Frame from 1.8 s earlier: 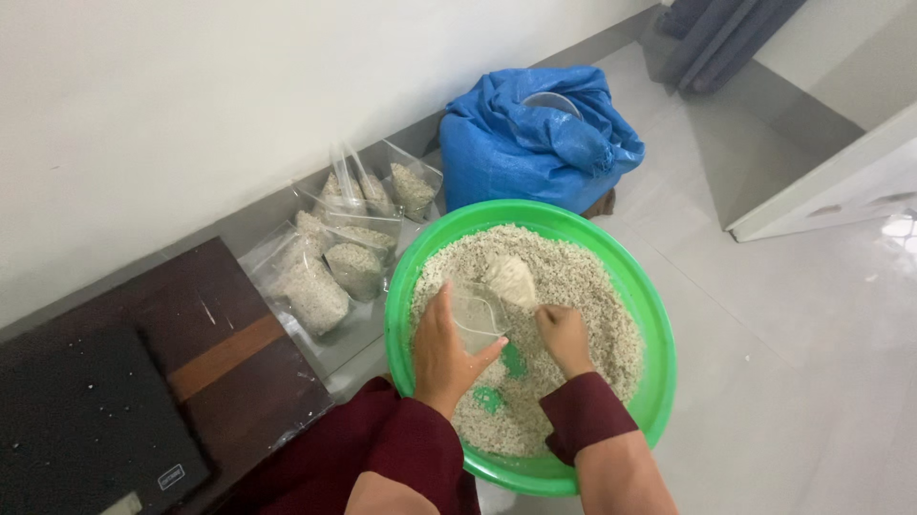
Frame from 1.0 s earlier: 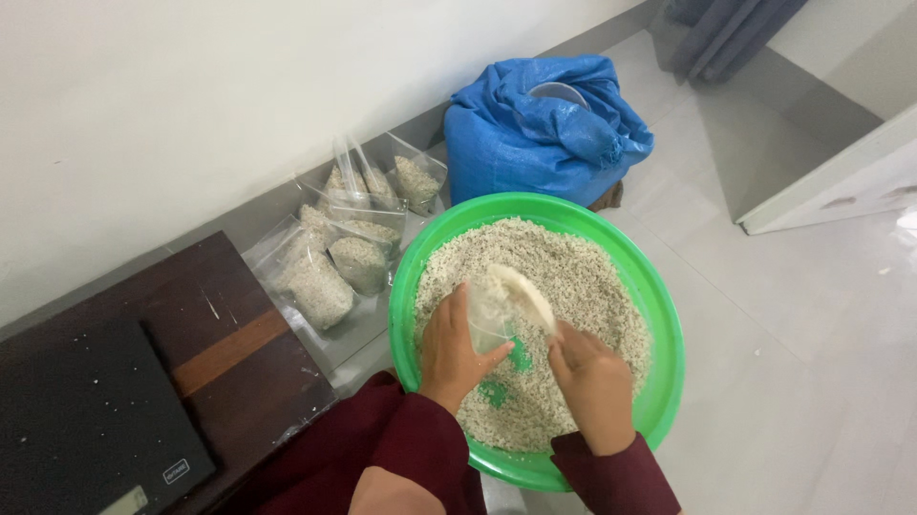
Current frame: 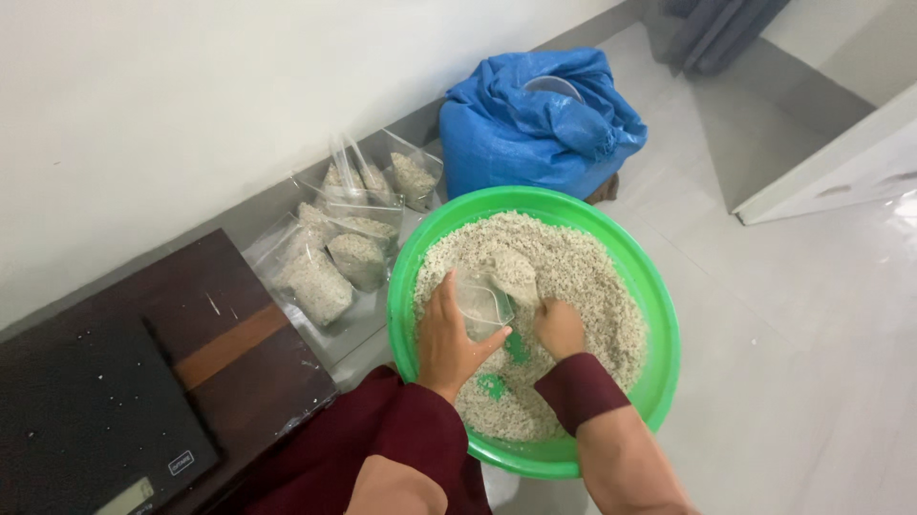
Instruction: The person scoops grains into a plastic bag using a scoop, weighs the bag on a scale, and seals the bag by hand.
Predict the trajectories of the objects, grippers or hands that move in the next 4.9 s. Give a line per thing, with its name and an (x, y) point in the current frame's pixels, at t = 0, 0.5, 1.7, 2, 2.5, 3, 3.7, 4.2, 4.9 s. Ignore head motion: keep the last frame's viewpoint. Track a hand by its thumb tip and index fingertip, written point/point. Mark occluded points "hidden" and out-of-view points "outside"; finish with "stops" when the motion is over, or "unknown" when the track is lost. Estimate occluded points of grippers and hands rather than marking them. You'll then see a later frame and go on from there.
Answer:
cream plastic rice scoop: (517, 280) (537, 298) (506, 397) (510, 378) (558, 291) (537, 301) (509, 352) (538, 272) (543, 290)
right hand: (542, 309)/(541, 315) (571, 337)/(566, 328) (530, 403)/(534, 414) (544, 382)/(540, 382) (596, 336)/(593, 322) (567, 350)/(571, 330) (508, 355)/(516, 369) (555, 310)/(550, 315) (567, 332)/(572, 330)

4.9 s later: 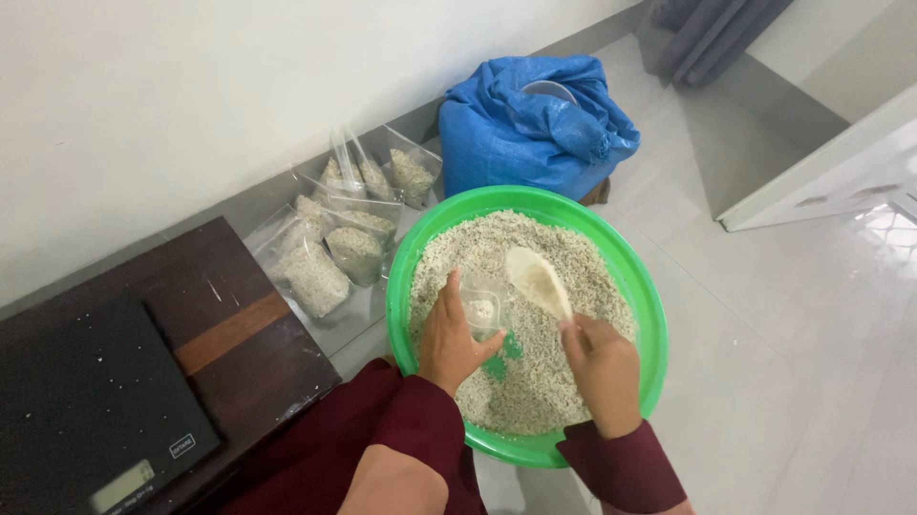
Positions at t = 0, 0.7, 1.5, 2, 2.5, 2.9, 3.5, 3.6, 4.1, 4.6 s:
cream plastic rice scoop: (540, 285) (558, 299) (526, 289) (526, 290) (539, 292) (553, 286) (548, 274) (547, 281) (530, 295) (513, 348)
right hand: (562, 325)/(567, 324) (585, 337)/(586, 343) (564, 340)/(564, 329) (563, 342)/(569, 327) (564, 319)/(558, 328) (574, 313)/(567, 320) (579, 314)/(572, 318) (583, 322)/(577, 328) (575, 340)/(572, 341) (534, 344)/(540, 339)

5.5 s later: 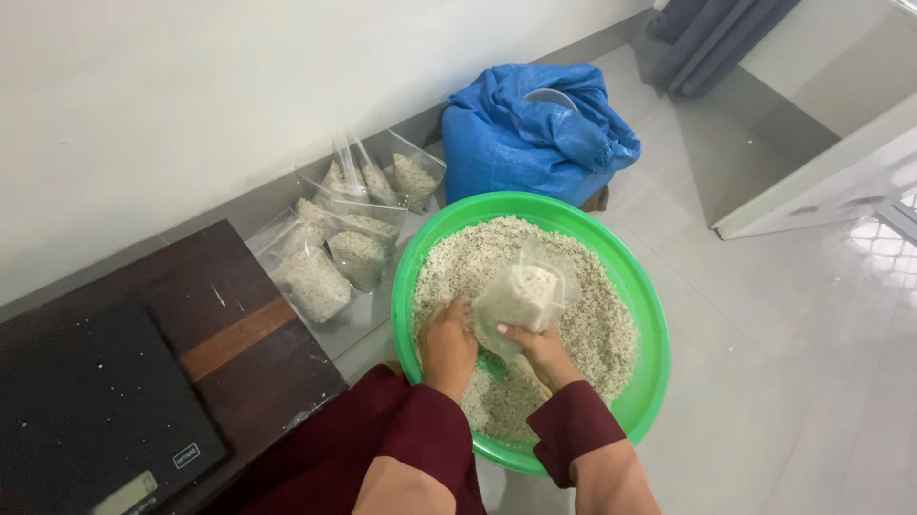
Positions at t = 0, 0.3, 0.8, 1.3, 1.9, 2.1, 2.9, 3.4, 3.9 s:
clear zip bag of grains: (517, 302) (527, 293) (523, 299) (515, 300) (492, 292) (499, 303) (518, 299) (527, 297) (517, 301)
left hand: (464, 318)/(465, 298) (513, 352)/(472, 289) (513, 351)/(472, 292) (496, 344)/(467, 292) (507, 330)/(467, 291) (522, 339)/(473, 286) (476, 355)/(458, 310) (504, 370)/(478, 309) (520, 356)/(481, 325)
right hand: (491, 323)/(512, 289) (499, 315)/(510, 289) (492, 343)/(494, 304) (481, 326)/(496, 295) (501, 315)/(500, 288) (493, 333)/(495, 298) (521, 305)/(525, 284) (534, 302)/(532, 280) (536, 305)/(510, 288)

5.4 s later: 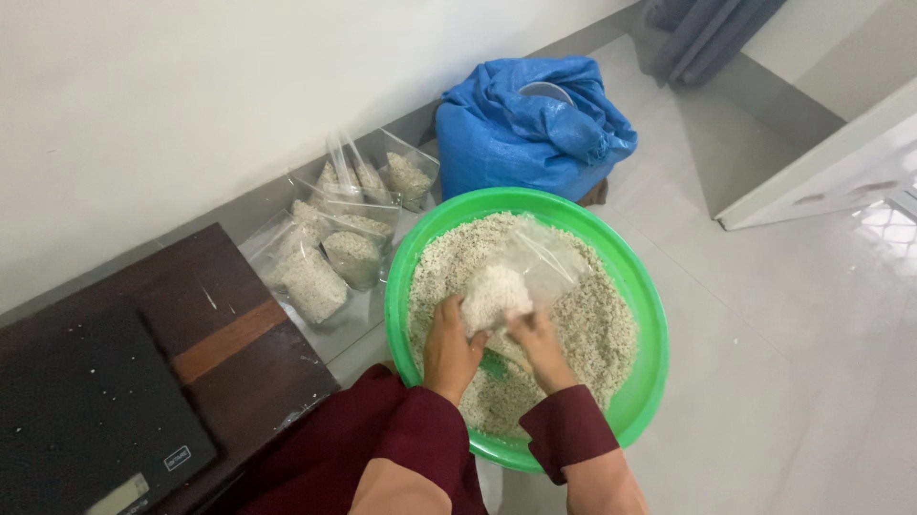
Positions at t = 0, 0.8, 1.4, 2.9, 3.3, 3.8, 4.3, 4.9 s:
clear zip bag of grains: (509, 285) (532, 282) (504, 285) (83, 346) (56, 372) (65, 376) (59, 365) (45, 371)
left hand: (484, 330)/(461, 296) (495, 326)/(480, 298) (474, 318)/(463, 297) (48, 438)/(6, 386) outside (27, 446)/outside (62, 425)/outside (42, 435)/outside
right hand: (504, 312)/(519, 284) (510, 308)/(534, 279) (501, 350)/(514, 279) (134, 398)/(138, 298) (105, 426)/(109, 322) (102, 429)/(113, 320) (76, 413)/(91, 324) (77, 407)/(73, 320)

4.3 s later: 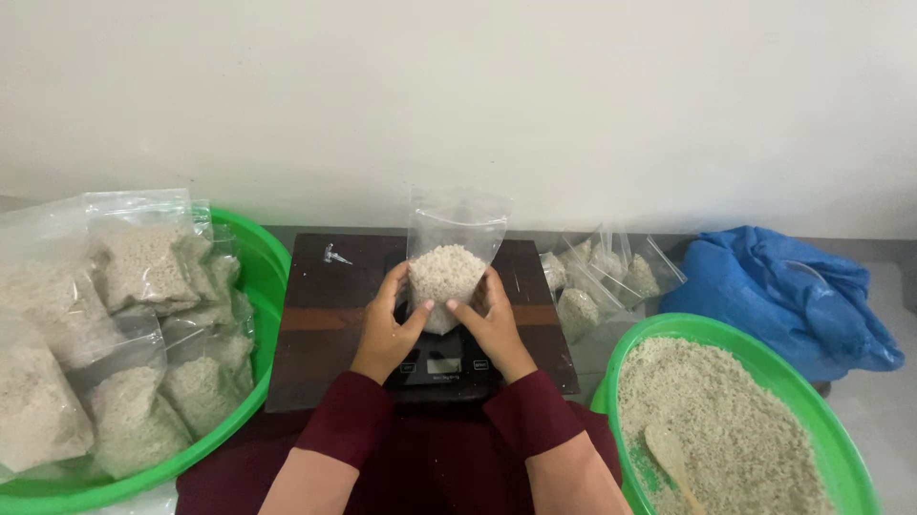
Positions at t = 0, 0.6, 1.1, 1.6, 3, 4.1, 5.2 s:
clear zip bag of grains: (449, 270) (448, 270) (448, 266) (451, 260) (453, 275) (515, 248) (542, 246)
left hand: (433, 303)/(413, 263) (427, 302)/(410, 259) (430, 299)/(408, 257) (438, 296)/(411, 243) (445, 259)/(444, 247) (435, 308)/(429, 283) (509, 342)/(487, 301)
right hand: (444, 301)/(466, 258) (448, 298)/(470, 251) (445, 304)/(466, 252) (458, 289)/(474, 245) (464, 297)/(468, 269) (515, 269)/(528, 243) (540, 263)/(558, 238)

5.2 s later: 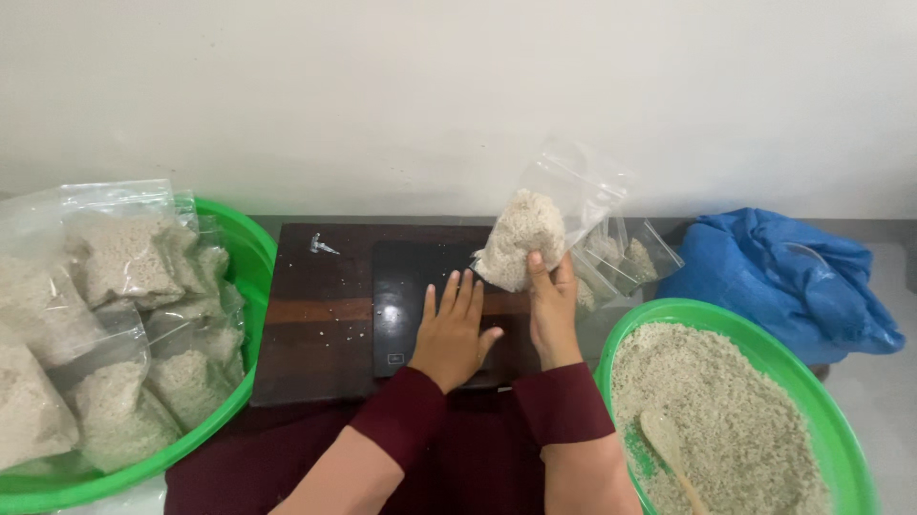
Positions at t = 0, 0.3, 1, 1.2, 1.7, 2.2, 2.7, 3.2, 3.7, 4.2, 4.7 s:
clear zip bag of grains: (533, 230) (535, 234) (526, 234) (540, 237) (539, 237) (520, 238) (522, 238) (526, 237) (464, 243) (462, 244) (456, 255)
left hand: (500, 327)/(479, 287) (492, 337)/(444, 286) (497, 311)/(461, 271) (514, 305)/(476, 266) (409, 269)/(368, 244) (355, 284)/(364, 258) (486, 320)/(457, 279) (413, 297)/(370, 270) (423, 279)/(429, 269) (419, 300)/(414, 258) (413, 300)/(415, 267)
right hand: (531, 247)/(549, 221) (534, 251)/(554, 224) (528, 252)/(544, 225) (541, 255)/(559, 231) (541, 255)/(556, 230) (518, 256)/(533, 230) (523, 257)/(536, 233) (530, 255)/(544, 231) (451, 283)/(482, 235) (434, 292)/(472, 238) (428, 311)/(467, 250)

